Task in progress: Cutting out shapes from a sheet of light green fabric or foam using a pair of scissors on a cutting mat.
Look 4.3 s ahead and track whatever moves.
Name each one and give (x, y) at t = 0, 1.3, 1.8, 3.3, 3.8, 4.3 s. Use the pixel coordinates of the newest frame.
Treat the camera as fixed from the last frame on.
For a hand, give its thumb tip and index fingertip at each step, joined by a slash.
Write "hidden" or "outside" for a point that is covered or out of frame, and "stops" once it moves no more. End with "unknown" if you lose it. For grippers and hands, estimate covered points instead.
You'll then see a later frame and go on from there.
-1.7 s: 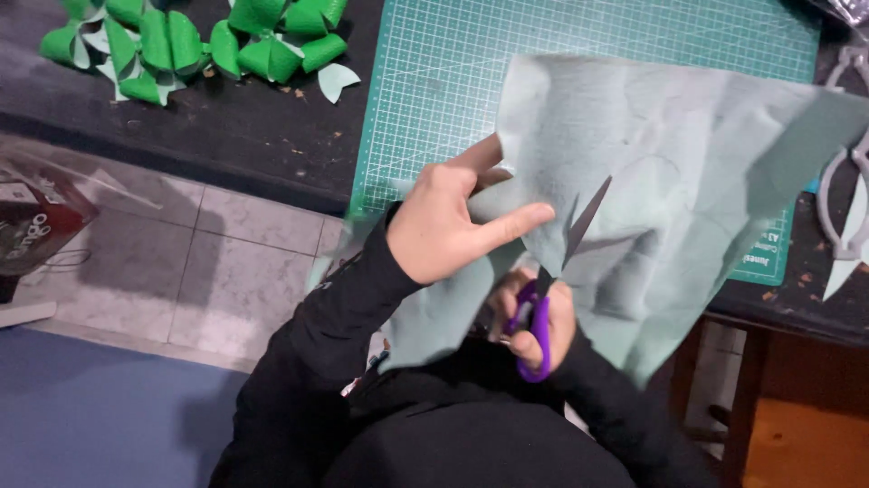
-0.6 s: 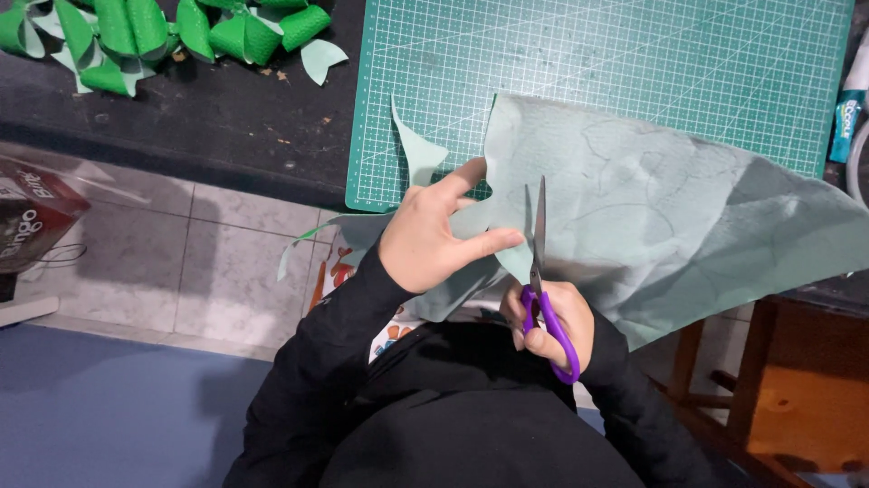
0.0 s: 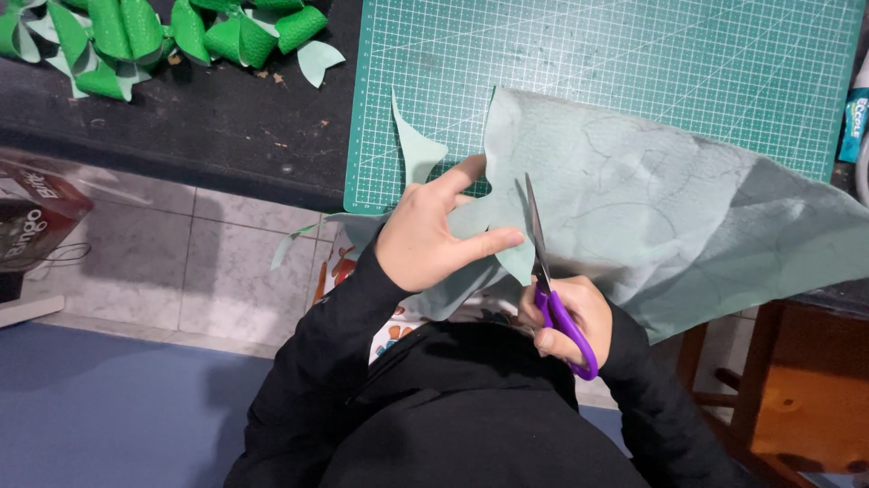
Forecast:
purple-handled scissors: (545, 279) (561, 276) (565, 277) (564, 275) (556, 271) (551, 265)
large light green fabric sheet: (638, 214) (641, 219) (642, 219) (649, 234) (655, 230) (660, 236)
left hand: (517, 239)/(494, 160) (521, 235)/(508, 153) (519, 241)/(511, 149) (524, 243)/(511, 140) (518, 232)/(500, 140) (515, 226)/(509, 216)
right hand: (538, 342)/(546, 326) (562, 342)/(576, 318) (567, 345)/(584, 318) (568, 348)/(580, 315) (544, 339)/(559, 313) (536, 321)/(546, 301)

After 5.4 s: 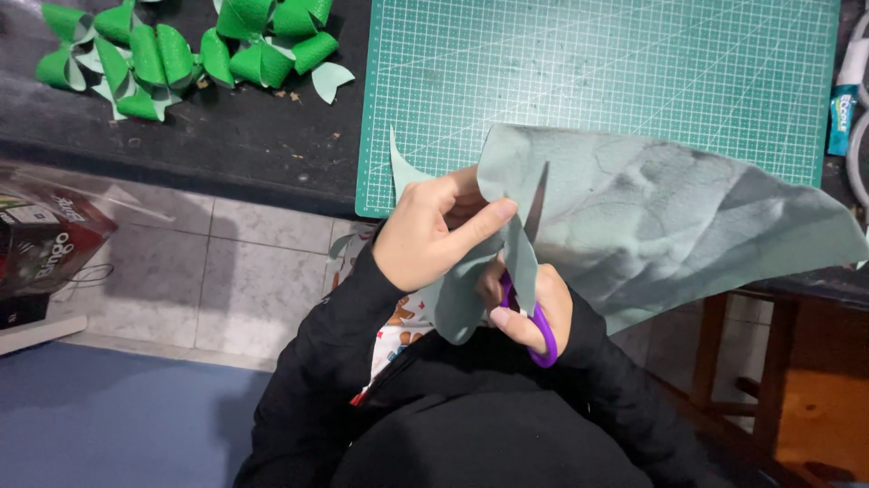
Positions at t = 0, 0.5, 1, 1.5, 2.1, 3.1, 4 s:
left hand: (505, 211)/(514, 190) (514, 218)/(520, 194) (515, 223)/(522, 202) (530, 210)/(530, 193) (526, 223)/(527, 207) (515, 233)/(519, 234) (523, 238)/(521, 250)
right hand: (494, 315)/(503, 303) (501, 318)/(507, 302) (482, 312)/(489, 306) (479, 310)/(488, 305) (502, 334)/(466, 297) (502, 327)/(459, 303) (497, 334)/(470, 297)

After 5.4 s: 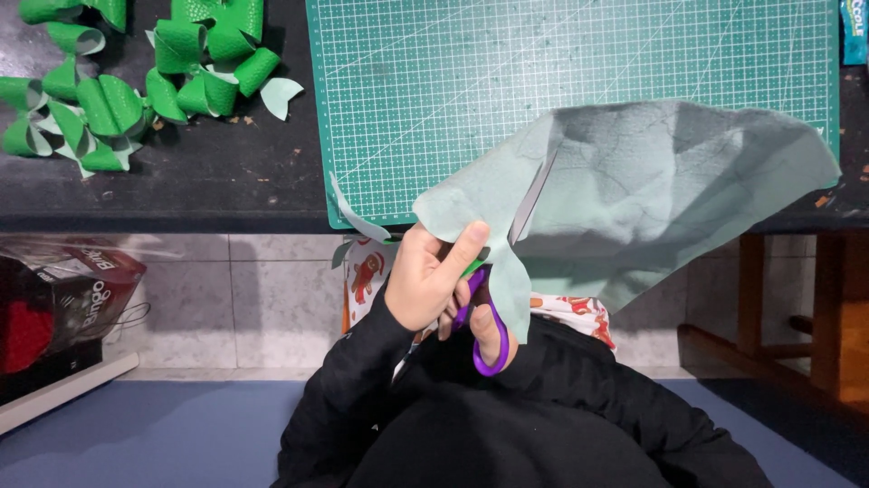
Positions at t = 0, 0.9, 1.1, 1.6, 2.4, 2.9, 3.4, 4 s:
purple-handled scissors: (501, 258) (502, 249) (502, 246) (502, 244) (495, 240) (498, 244) (498, 241) (501, 235)
large light green fabric sheet: (625, 194) (613, 197) (613, 202) (610, 200) (601, 210) stops
left hand: (475, 230)/(487, 234) (458, 231)/(475, 236) (459, 232)/(473, 251) (452, 229)/(472, 225) (449, 208)/(466, 195) (443, 211)/(462, 190) (446, 217)/(468, 201) (444, 215)/(469, 203)
right hand: (483, 316)/(450, 293) (488, 316)/(470, 302) (495, 313)/(468, 299) (495, 304)/(482, 308) (499, 307)/(470, 301) (502, 314)/(485, 306) (515, 313)/(484, 305) (516, 309)/(497, 303)

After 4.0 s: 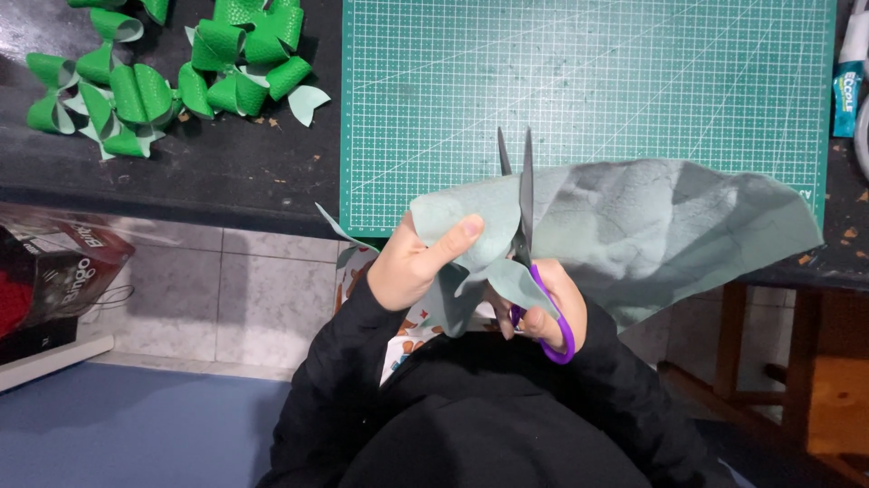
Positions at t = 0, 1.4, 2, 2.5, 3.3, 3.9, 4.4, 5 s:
purple-handled scissors: (524, 249) (527, 230) outside outside (767, 254) (645, 241) (659, 231) (642, 241)
large light green fabric sheet: (625, 239) (633, 229) (642, 100) (628, 167) (625, 154) (655, 176) stops
bow-shaped green fabric cutout: hidden hidden hidden (544, 27) (462, 320) (493, 286) (495, 273) (515, 305)
left hand: (472, 225)/(495, 216) (483, 214)/(500, 201) outside (548, 49)/(553, 23) (475, 319)/(477, 304) (506, 284)/(502, 275) (451, 265)/(503, 259) (499, 289)/(519, 282)
right hand: (537, 321)/(511, 316) (504, 293)/(490, 286) outside/(545, 61) (752, 30)/(709, 66) (749, 260)/(750, 236) (587, 287)/(612, 283) (582, 260)/(622, 260) (564, 263)/(596, 265)

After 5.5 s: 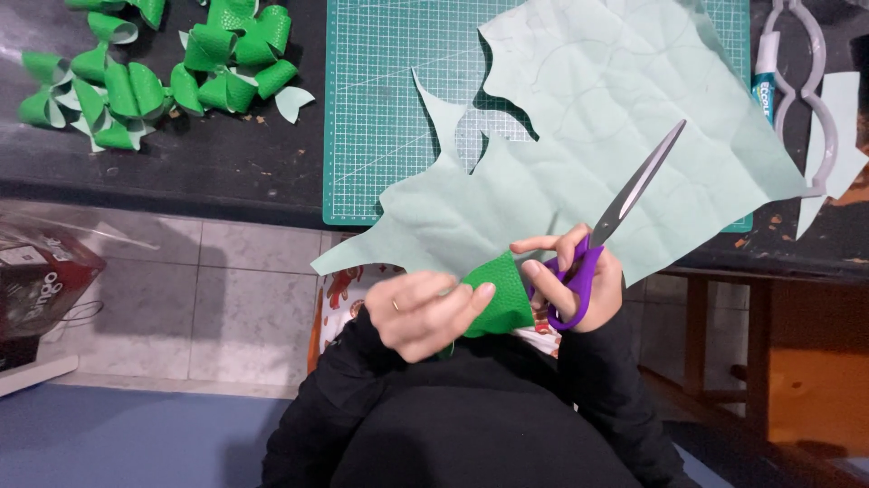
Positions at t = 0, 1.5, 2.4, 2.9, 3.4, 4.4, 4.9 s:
purple-handled scissors: (600, 235) (515, 304) (521, 303) (579, 222) (604, 206) (513, 300) (517, 296)
bow-shaped green fabric cutout: (486, 298) (435, 257) (445, 256) (420, 261) (467, 211) (487, 191) (493, 192)
left hand: (464, 282)/(489, 282) (494, 251)/(512, 241) (494, 251)/(504, 243) (468, 268)/(470, 275) (486, 264)/(468, 268) (487, 241)/(491, 235) (493, 245)/(486, 246)
right hand: (531, 263)/(561, 262) (507, 366)/(499, 343) (504, 341)/(510, 345) (521, 259)/(546, 264) (531, 239)/(567, 241) (503, 364)/(500, 329) (504, 360)/(505, 328)

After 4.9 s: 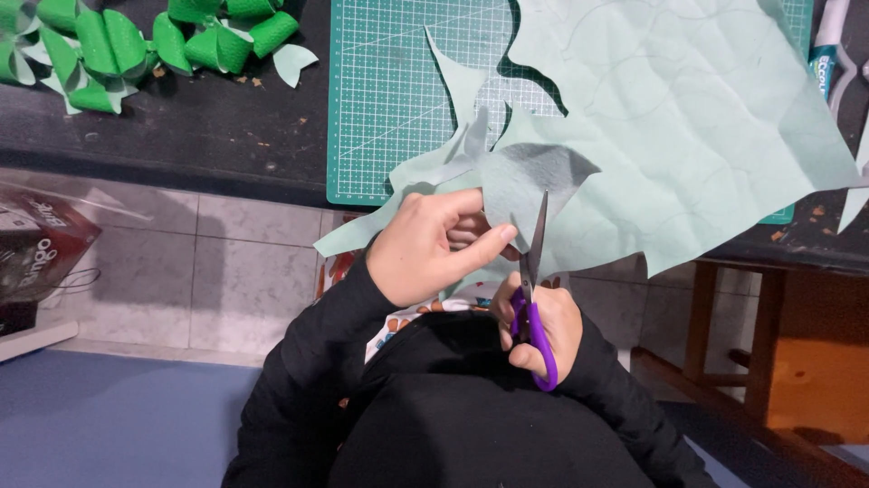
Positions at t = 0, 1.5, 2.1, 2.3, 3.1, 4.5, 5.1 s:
purple-handled scissors: (528, 290) (533, 287) (535, 285) (536, 284) (541, 280) (544, 291) (546, 290)
bow-shaped green fabric cutout: (509, 176) (492, 178) (493, 179) (493, 177) (499, 180) (503, 205) (503, 204)
left hand: (507, 236)/(498, 236) (522, 231)/(497, 234) (534, 239)/(503, 139) (531, 239)/(502, 140) (530, 242)/(517, 132) (529, 258)/(531, 148) (525, 260)/(530, 146)
right hand: (512, 361)/(512, 322) (512, 356)/(512, 321) (510, 348)/(507, 315) (514, 346)/(510, 317) (523, 344)/(519, 315) (526, 360)/(524, 320) (525, 358)/(537, 327)

